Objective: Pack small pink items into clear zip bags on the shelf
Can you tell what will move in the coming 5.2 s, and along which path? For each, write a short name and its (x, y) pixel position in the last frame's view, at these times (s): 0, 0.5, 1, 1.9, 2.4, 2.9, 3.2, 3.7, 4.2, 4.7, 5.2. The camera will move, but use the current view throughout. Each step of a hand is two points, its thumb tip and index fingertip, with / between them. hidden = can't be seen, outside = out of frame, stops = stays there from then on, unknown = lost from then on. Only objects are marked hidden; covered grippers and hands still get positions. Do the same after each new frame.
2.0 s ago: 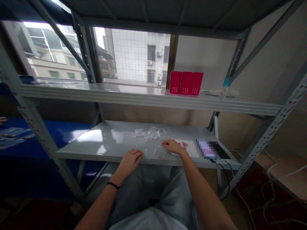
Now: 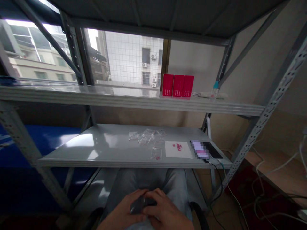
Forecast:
clear zip bag: (142, 205) (146, 193) (171, 145) stops
left hand: (142, 219)/(145, 192) (147, 203)/(150, 185) (176, 144)/(176, 141) (180, 148)/(179, 145) (180, 148)/(180, 145) (180, 148)/(179, 145) (178, 146)/(178, 144) stops
right hand: (150, 220)/(139, 219) (168, 174)/(164, 169) (180, 150)/(178, 150) (180, 149)/(179, 150) (180, 149)/(179, 149) (183, 141)/(181, 142) (183, 139)/(179, 140) (179, 149)/(178, 148) stops

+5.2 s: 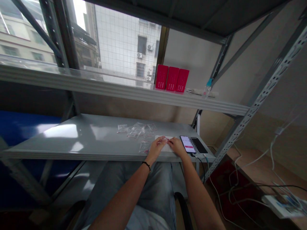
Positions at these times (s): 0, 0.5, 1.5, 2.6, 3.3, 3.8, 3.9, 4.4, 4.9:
clear zip bag: (162, 141) (160, 142) (130, 181) (127, 191) (128, 170) (135, 147) (137, 149) (136, 146) (136, 149)
small pink items: hidden hidden hidden (126, 202) (127, 179) (134, 151) hidden hidden hidden
left hand: (166, 141)/(167, 139) (162, 139)/(165, 138) (131, 161)/(143, 164) (128, 181)/(129, 185) (130, 154)/(130, 160) (134, 145)/(136, 140) (138, 150)/(140, 145) (138, 152)/(141, 146) (138, 153)/(139, 146)
right hand: (169, 142)/(168, 143) (167, 136)/(162, 136) (143, 168)/(141, 170) (137, 178)/(137, 184) (147, 154)/(146, 159) (147, 151)/(144, 152) (146, 151)/(143, 150) (140, 151)/(141, 144) (137, 152)/(140, 145)

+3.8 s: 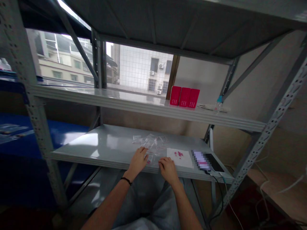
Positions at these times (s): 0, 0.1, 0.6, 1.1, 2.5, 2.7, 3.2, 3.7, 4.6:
clear zip bag: hidden hidden hidden hidden (145, 142) (146, 141) (145, 180) (145, 184) (148, 188)
left hand: (148, 155)/(151, 151) (152, 160)/(154, 156) (152, 163)/(155, 157) (151, 164)/(153, 157) (145, 148)/(148, 147) (146, 142)/(148, 145) (143, 186)/(152, 180) (142, 184)/(151, 178) (150, 199)/(153, 182)
right hand: (161, 163)/(158, 163) (160, 162)/(157, 161) (154, 161)/(155, 155) (151, 163)/(154, 156) (151, 161)/(155, 155) (159, 158)/(158, 156) (156, 186)/(151, 183) (151, 197)/(140, 191) (166, 186)/(158, 182)

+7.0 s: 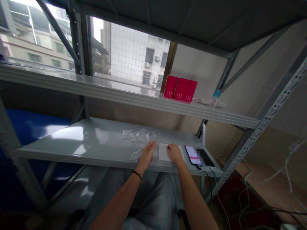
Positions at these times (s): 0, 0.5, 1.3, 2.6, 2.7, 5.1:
clear zip bag: (153, 149) (152, 149) (153, 149) (140, 188) (137, 195) (126, 152)
small pink items: hidden hidden hidden (137, 199) (135, 207) (127, 157)
left hand: (155, 144)/(158, 143) (154, 143)/(157, 143) (155, 143)/(158, 144) (139, 176)/(139, 181) (136, 185)/(136, 189) (130, 206)/(138, 198)
right hand: (169, 148)/(167, 149) (169, 148)/(167, 149) (169, 148)/(167, 149) (147, 180)/(147, 185) (144, 187)/(144, 192) unknown

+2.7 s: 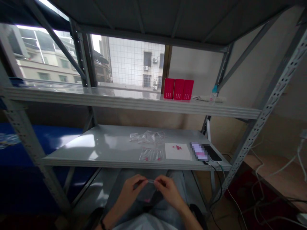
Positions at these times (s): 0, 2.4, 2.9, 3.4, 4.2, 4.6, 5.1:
clear zip bag: (149, 190) (135, 153) stops
clear zip bag: hidden (145, 198) (146, 204) (143, 207) (157, 146) (160, 145) (162, 146)
small pink items: (148, 201) (136, 157) stops
left hand: (147, 182)/(147, 186) (143, 202)/(150, 194) (144, 200)/(149, 195) (147, 225)/(151, 198) (158, 145)/(160, 142) (163, 142)/(164, 141) (166, 144)/(165, 141)

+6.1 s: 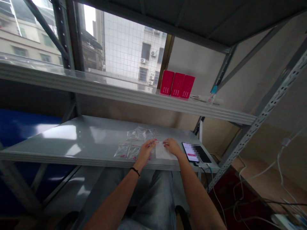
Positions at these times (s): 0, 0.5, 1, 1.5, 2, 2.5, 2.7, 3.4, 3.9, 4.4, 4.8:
clear zip bag: (153, 145) (152, 146) (153, 146) (153, 147) (152, 147) (152, 145) (152, 148) (150, 148) (125, 211) (129, 198) (129, 205)
left hand: (156, 143)/(158, 141) (154, 142)/(157, 142) (155, 142)/(157, 142) (155, 143)/(157, 142) (155, 143)/(157, 142) (154, 142)/(156, 142) (153, 142)/(156, 142) (148, 143)/(153, 141) (126, 197)/(139, 201) (129, 199)/(129, 214) (133, 204)/(130, 223)
right hand: (166, 145)/(163, 144) (165, 145)/(164, 145) (165, 145)/(164, 146) (167, 144)/(165, 145) (165, 139)/(163, 140) (170, 149)/(167, 146) (171, 157)/(168, 155) (174, 159)/(171, 157) (127, 212)/(120, 212) (133, 203)/(134, 191) (135, 195)/(135, 202)

